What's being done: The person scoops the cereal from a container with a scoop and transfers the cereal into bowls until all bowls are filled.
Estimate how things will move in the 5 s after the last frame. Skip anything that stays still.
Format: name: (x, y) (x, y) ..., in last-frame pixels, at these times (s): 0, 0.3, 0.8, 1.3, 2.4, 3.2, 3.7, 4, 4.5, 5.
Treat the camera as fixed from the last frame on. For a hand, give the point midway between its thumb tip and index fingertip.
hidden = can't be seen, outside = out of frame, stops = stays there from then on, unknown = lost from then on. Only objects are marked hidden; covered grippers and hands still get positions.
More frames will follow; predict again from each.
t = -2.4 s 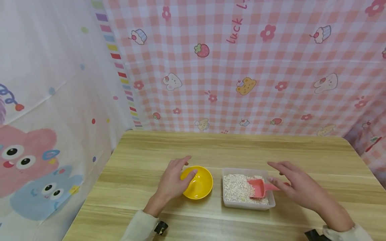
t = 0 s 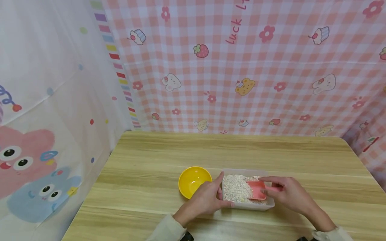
pink plastic scoop: (263, 190) (263, 190) (262, 189) (262, 188) (262, 185) (263, 185) (262, 184) (261, 184) (261, 182) (259, 180)
yellow bowl: (195, 183) (195, 183) (195, 183) (195, 183) (195, 183) (196, 183) (198, 184) (200, 186) (203, 186) (204, 187)
left hand: (226, 184) (226, 184) (226, 183) (226, 184) (209, 174) (192, 178) (193, 179) (195, 180) (199, 181) (201, 182)
right hand: (256, 184) (256, 186) (256, 187) (256, 184) (259, 181) (259, 180) (259, 181) (258, 180) (257, 179) (255, 176)

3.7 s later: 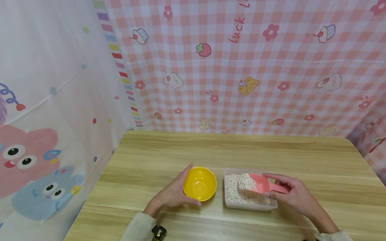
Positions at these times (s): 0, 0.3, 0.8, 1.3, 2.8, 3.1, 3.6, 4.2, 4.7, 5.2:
pink plastic scoop: (265, 185) (264, 185) (263, 183) (262, 181) (231, 175) (228, 176) (223, 180) (223, 180) (224, 177) (243, 175)
yellow bowl: (200, 184) (202, 185) (205, 186) (206, 187) stops
left hand: (195, 179) (197, 180) (201, 181) (203, 182) stops
right hand: (261, 181) (260, 181) (260, 179) (258, 177) (229, 173) (224, 175) (219, 178) (218, 180) (221, 178) (240, 176)

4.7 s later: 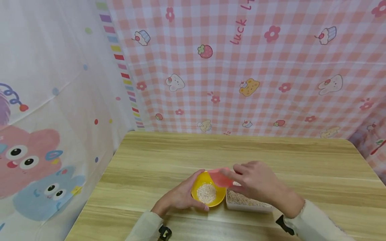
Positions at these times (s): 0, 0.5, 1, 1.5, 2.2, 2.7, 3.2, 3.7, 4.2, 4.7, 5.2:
pink plastic scoop: (226, 178) (245, 176) (264, 188) (268, 192) (265, 195) (264, 196) (259, 194) (251, 193) (249, 193) (256, 193) (258, 192)
left hand: (205, 184) (205, 184) (205, 184) (206, 179) (223, 183) (227, 186) stops
right hand: (222, 179) (242, 177) (259, 186) (264, 190) (260, 193) (259, 193) (254, 191) (245, 190) (243, 190) (250, 190) (253, 188)

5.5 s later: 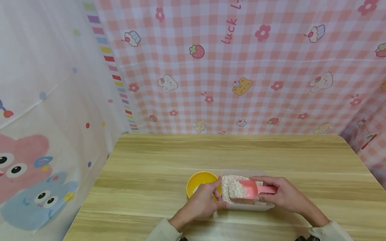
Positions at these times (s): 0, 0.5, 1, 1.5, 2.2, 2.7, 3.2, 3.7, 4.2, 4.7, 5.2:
pink plastic scoop: (254, 189) (255, 189) (254, 188) (254, 188) (254, 188) (254, 187) (254, 188) (254, 188) (254, 186) (255, 178) (240, 174)
left hand: (223, 187) (223, 187) (216, 181) (202, 176) (197, 176) (199, 181) (201, 182) stops
right hand: (249, 186) (250, 185) (250, 184) (250, 184) (250, 184) (250, 184) (250, 184) (249, 184) (250, 182) (252, 174) (237, 171)

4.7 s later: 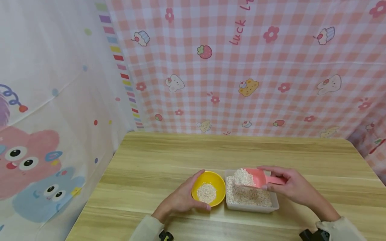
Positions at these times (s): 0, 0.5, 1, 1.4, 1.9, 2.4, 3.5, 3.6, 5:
pink plastic scoop: (260, 179) (245, 175) (237, 176) (236, 177) (235, 178) (235, 178) (233, 179) (233, 179) (229, 182)
right hand: (257, 175) (242, 172) (233, 173) (232, 174) (231, 176) (231, 176) (229, 176) (229, 176) (222, 181)

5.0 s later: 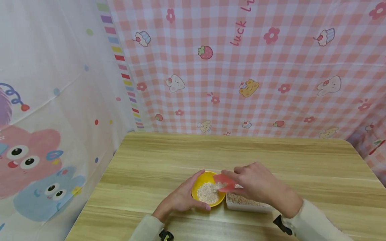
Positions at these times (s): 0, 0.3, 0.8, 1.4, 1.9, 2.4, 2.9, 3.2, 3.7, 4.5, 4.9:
pink plastic scoop: (229, 182) (229, 181) (239, 180) (259, 181) (266, 183) (267, 184) (265, 185) (265, 185) (264, 188) (259, 194) (257, 193)
left hand: (206, 183) (206, 184) (206, 184) (206, 183) (206, 183) (207, 181) (220, 177) (226, 183) stops
right hand: (223, 181) (223, 181) (232, 179) (253, 179) (261, 181) (261, 182) (259, 183) (258, 183) (259, 185) (252, 190) (250, 191)

